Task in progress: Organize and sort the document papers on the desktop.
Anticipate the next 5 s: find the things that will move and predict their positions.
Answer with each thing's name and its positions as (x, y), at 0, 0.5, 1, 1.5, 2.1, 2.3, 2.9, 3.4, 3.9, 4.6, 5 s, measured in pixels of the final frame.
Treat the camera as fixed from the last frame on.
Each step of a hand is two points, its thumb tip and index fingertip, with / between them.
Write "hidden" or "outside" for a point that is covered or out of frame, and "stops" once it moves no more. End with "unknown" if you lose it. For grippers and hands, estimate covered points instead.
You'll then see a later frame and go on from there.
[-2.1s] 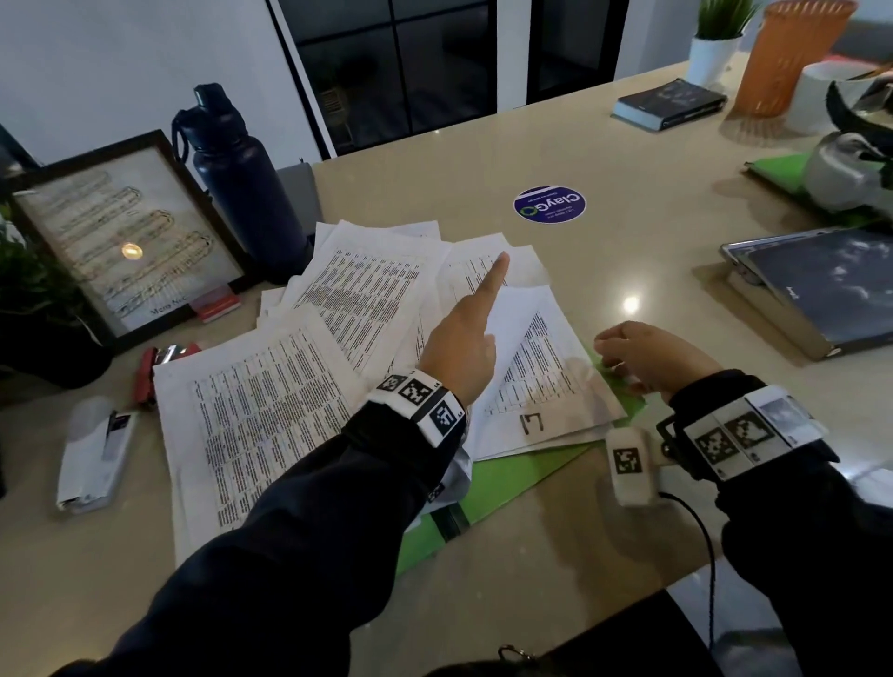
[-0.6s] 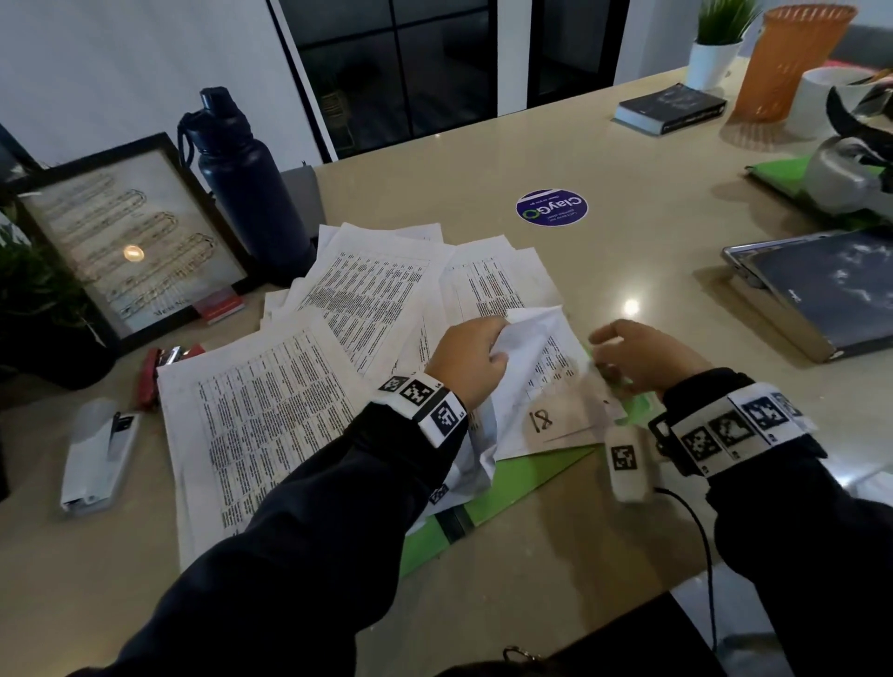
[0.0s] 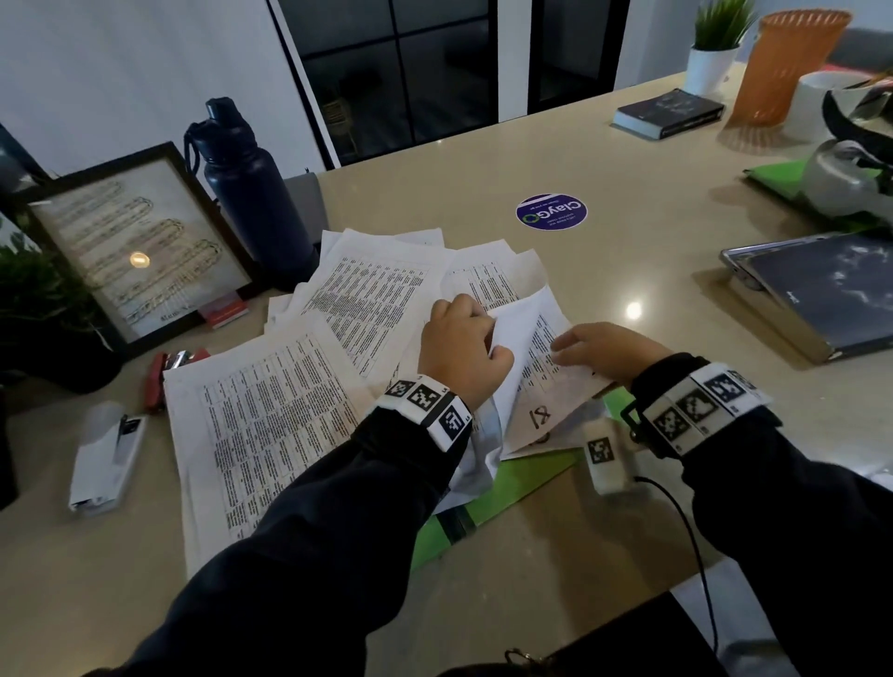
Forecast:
printed page numbered 17: (509, 342) (475, 314) (263, 307) (2, 299) (272, 422) (270, 417) stops
printed page numbered 18: (544, 366) (567, 227) (520, 107) (274, 423) hidden hidden hidden hidden hidden hidden hidden
printed page numbered 3: (481, 283) (491, 303) (501, 322) (501, 322) (501, 322) (501, 322) (501, 322) (496, 309) (501, 318) (489, 305) (484, 296)
printed page numbered 4: hidden hidden hidden hidden hidden hidden hidden hidden hidden (521, 387) (540, 365)
left hand: (499, 349)/(485, 356) (469, 311)/(459, 301) unknown
right hand: (553, 359)/(549, 349) (659, 233)/(615, 209) (622, 198)/(606, 126) (386, 415)/(344, 392) (364, 410)/(362, 384) (387, 434)/(350, 392) (553, 329)/(540, 329) (511, 358)/(493, 348) (588, 347)/(576, 344) (541, 355)/(523, 344) (591, 344)/(589, 331)

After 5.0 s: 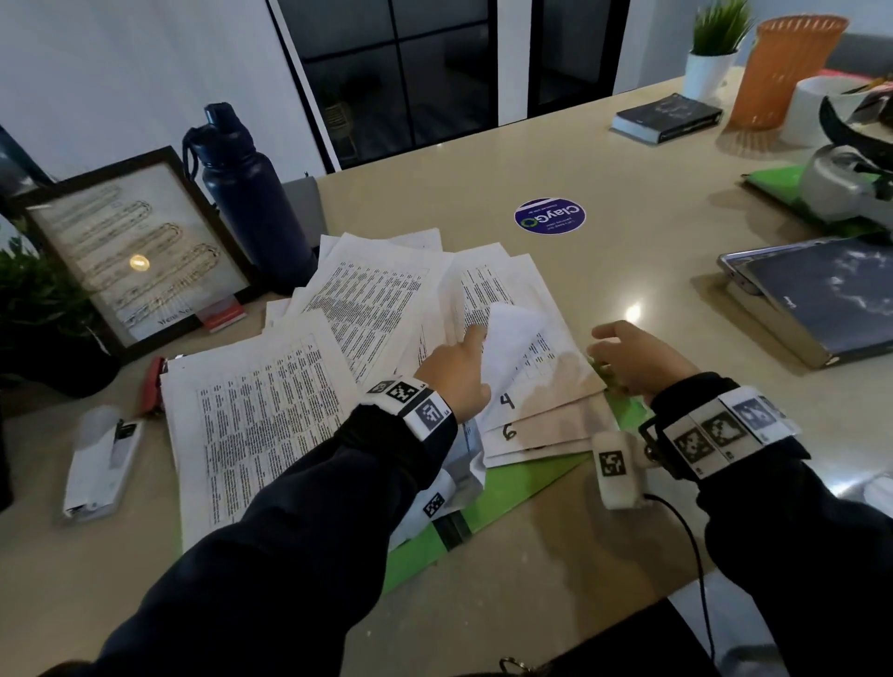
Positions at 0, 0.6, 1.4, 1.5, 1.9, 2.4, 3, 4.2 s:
printed page numbered 15: hidden hidden (527, 369) (527, 370) (526, 372) (539, 369) (523, 352) (474, 310)
printed page numbered 3: (481, 300) (477, 288) (462, 285) (460, 286) (463, 287) (479, 291) (481, 295) hidden
printed page numbered 4: (537, 370) (502, 314) hidden hidden hidden hidden hidden hidden
printed page numbered 6: (544, 426) (544, 426) (489, 299) (481, 289) hidden hidden hidden hidden
left hand: (480, 381)/(486, 328) (480, 361)/(474, 369) (493, 357)/(490, 340) (476, 346)/(483, 313) (471, 353)/(509, 319) (541, 387)/(522, 349) (570, 390)/(549, 354) (463, 319)/(467, 312)
right hand: (588, 349)/(586, 336) (590, 351)/(589, 335) (557, 330)/(555, 319) (577, 346)/(580, 338) (571, 358)/(564, 350) (567, 368)/(563, 360) (546, 341)/(538, 324) (561, 379)/(563, 358)

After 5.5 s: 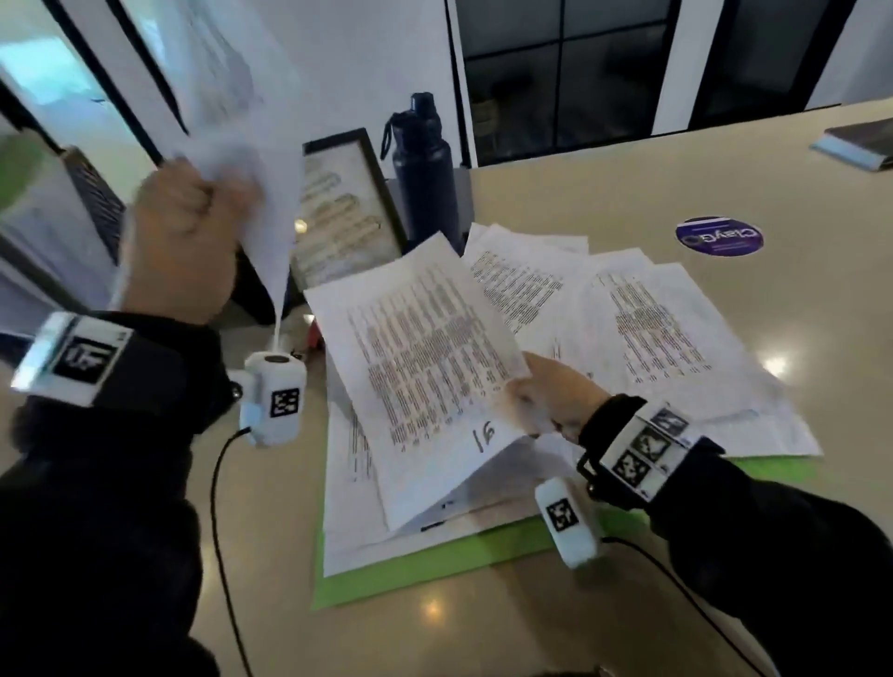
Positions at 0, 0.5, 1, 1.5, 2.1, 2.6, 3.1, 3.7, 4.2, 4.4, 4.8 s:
printed page numbered 15: (237, 126) (398, 374) (410, 384) (396, 371) (396, 371) (384, 366) (393, 376) stops
printed page numbered 16: (423, 366) (467, 453) hidden hidden hidden hidden hidden hidden hidden hidden hidden
printed page numbered 12: hidden hidden hidden hidden (550, 386) (553, 383) (588, 380) (588, 422) (588, 422) (588, 422) (647, 408)
printed page numbered 11: (519, 290) (519, 290) (519, 290) (519, 290) (519, 290) (517, 291) (530, 305) (529, 299) (598, 304) (595, 328) (570, 320)
left hand: (230, 151)/(251, 193) (470, 403)/(462, 420) (494, 446)/(464, 452) (584, 434)/(602, 445) (496, 427)/(512, 428) (487, 387)/(461, 420) (506, 427)/(520, 386) (512, 413)/(505, 371) (506, 403)/(515, 357) (526, 415)/(533, 362) (616, 481)/(605, 384)
right hand: (511, 383)/(501, 379) (489, 393)/(485, 408) (531, 373)/(521, 362) (679, 402)/(666, 407) (561, 409)/(566, 388) (658, 383)/(648, 365) (689, 385)/(707, 361) (533, 363)/(531, 379) (669, 382)/(671, 391) (685, 396)/(688, 397) (624, 367)/(623, 379)

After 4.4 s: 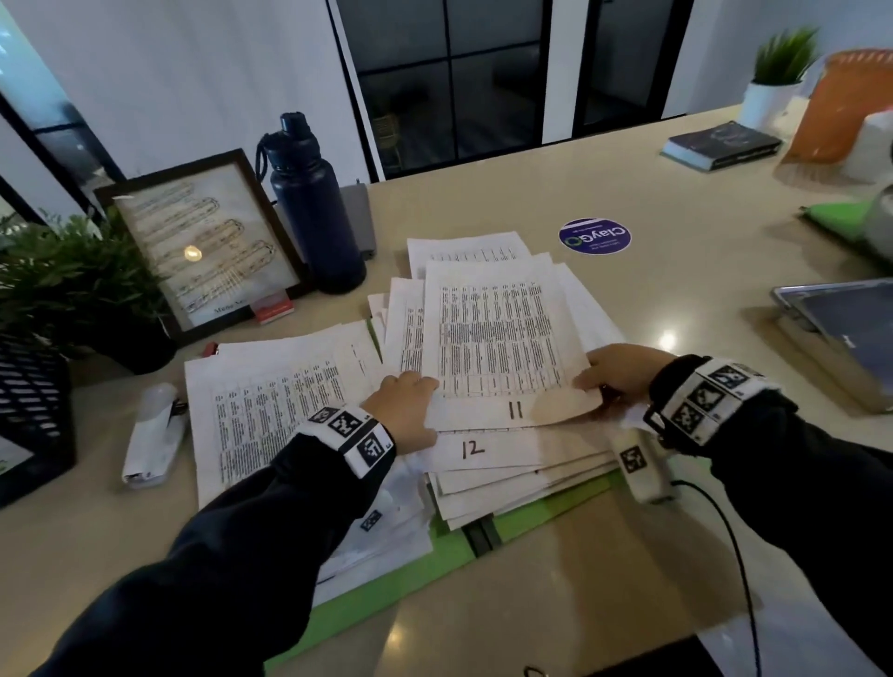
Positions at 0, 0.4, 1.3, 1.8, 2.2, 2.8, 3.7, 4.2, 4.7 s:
printed page numbered 14: hidden hidden hidden hidden hidden hidden (533, 392) (577, 374) (565, 224)
printed page numbered 13: hidden (545, 439) (536, 383) (543, 396) (542, 391) (545, 398) (523, 342) (530, 357) (534, 443)
printed page numbered 12: (488, 444) (533, 410) hidden hidden hidden hidden hidden hidden (490, 413)
printed page numbered 11: (491, 335) (466, 331) (462, 319) stops
left hand: (434, 430)/(437, 376) (524, 481)/(506, 387) (472, 393)/(523, 310) (520, 410)/(529, 387) (517, 458)/(519, 408) (520, 489)/(518, 408) (486, 389)/(494, 357) (508, 414)/(526, 334) (470, 305)/(488, 323)
right hand: (575, 388)/(579, 388) (517, 370)/(518, 381) (591, 384)/(587, 395) (572, 391)/(577, 416) (571, 364)/(564, 352) (581, 339)/(566, 348) (584, 369)/(578, 351) (679, 318)/(642, 302) (643, 208)/(610, 161)

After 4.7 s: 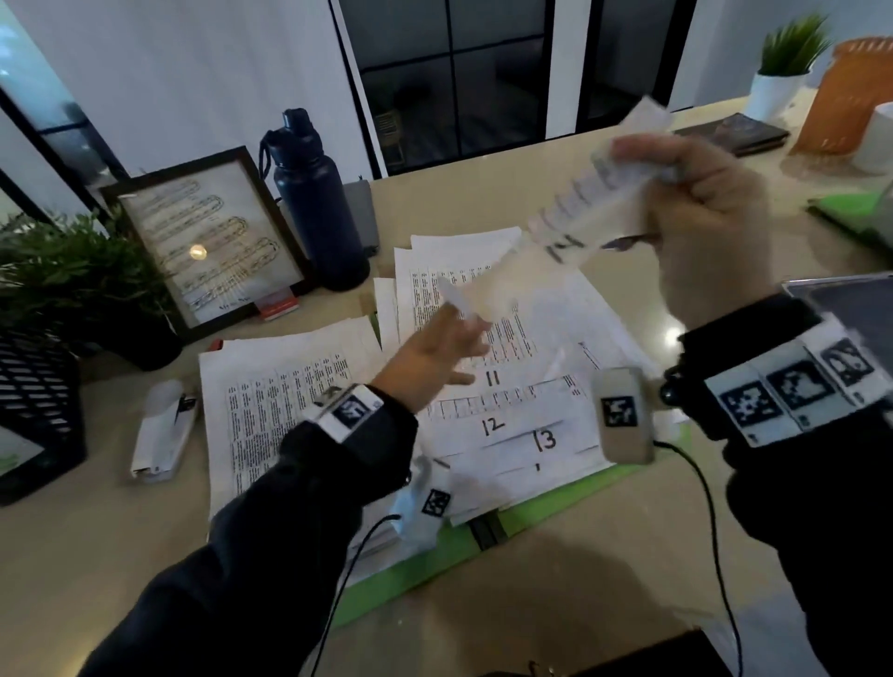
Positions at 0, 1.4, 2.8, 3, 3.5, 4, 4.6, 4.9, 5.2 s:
printed page numbered 14: (572, 216) (309, 407) (309, 407) (309, 407) (309, 407) (309, 407) hidden hidden hidden
printed page numbered 13: (541, 433) (541, 433) (551, 405) (547, 393) (611, 188) (330, 355) (311, 390) stops
printed page numbered 12: (495, 408) (519, 409) (523, 393) (520, 378) (503, 405) (503, 405) (503, 405) (516, 401) (548, 328)
printed page numbered 11: (467, 318) (467, 318) (467, 318) (467, 318) (467, 318) (467, 318) (467, 318) (464, 312) (524, 260)
left hand: (476, 299)/(494, 317) (493, 420)/(485, 392) (513, 417)/(502, 392) (491, 418)/(498, 391) (486, 334)/(492, 342) (178, 309)/(193, 313) (457, 388)/(449, 376) (494, 409)/(485, 396) (480, 419)/(462, 404)
right hand: (651, 200)/(618, 152) (576, 397)/(586, 415) (591, 383)/(594, 385) (577, 382)/(583, 391) (715, 270)/(719, 252) (442, 370)/(435, 382) (551, 372)/(570, 393) (544, 389)/(546, 397) (629, 276)/(613, 282)

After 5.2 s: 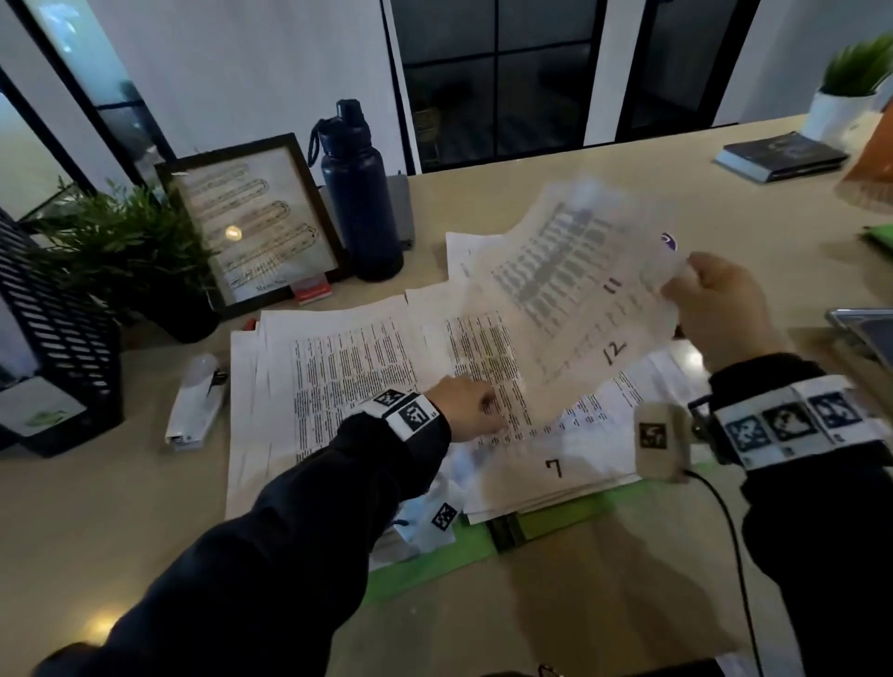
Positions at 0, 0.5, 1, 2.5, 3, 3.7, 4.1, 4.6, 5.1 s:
printed page numbered 12: (586, 335) (597, 320) (520, 223) (363, 400) (283, 345) hidden hidden hidden hidden
printed page numbered 11: (565, 265) (535, 269) hidden (587, 284) (365, 369) (371, 417) stops
printed page numbered 7: (502, 384) (502, 384) (502, 384) (502, 384) (502, 384) (518, 374) (518, 367) (493, 368) (525, 370)
left hand: (505, 421)/(487, 404) (560, 308)/(504, 262) (454, 330)/(513, 380) (385, 396)/(368, 406) (347, 359)/(339, 324) (426, 344)/(413, 309) (577, 475)/(553, 404) (497, 383)/(506, 406) (541, 374)/(549, 408)
right hand: (674, 289)/(656, 294) (610, 307)/(630, 311) (514, 255)/(531, 238) (549, 348)/(559, 352) (345, 453)/(352, 454) (602, 374)/(612, 386) (581, 402)/(593, 409) (514, 408)/(505, 406) (552, 410)/(535, 392)

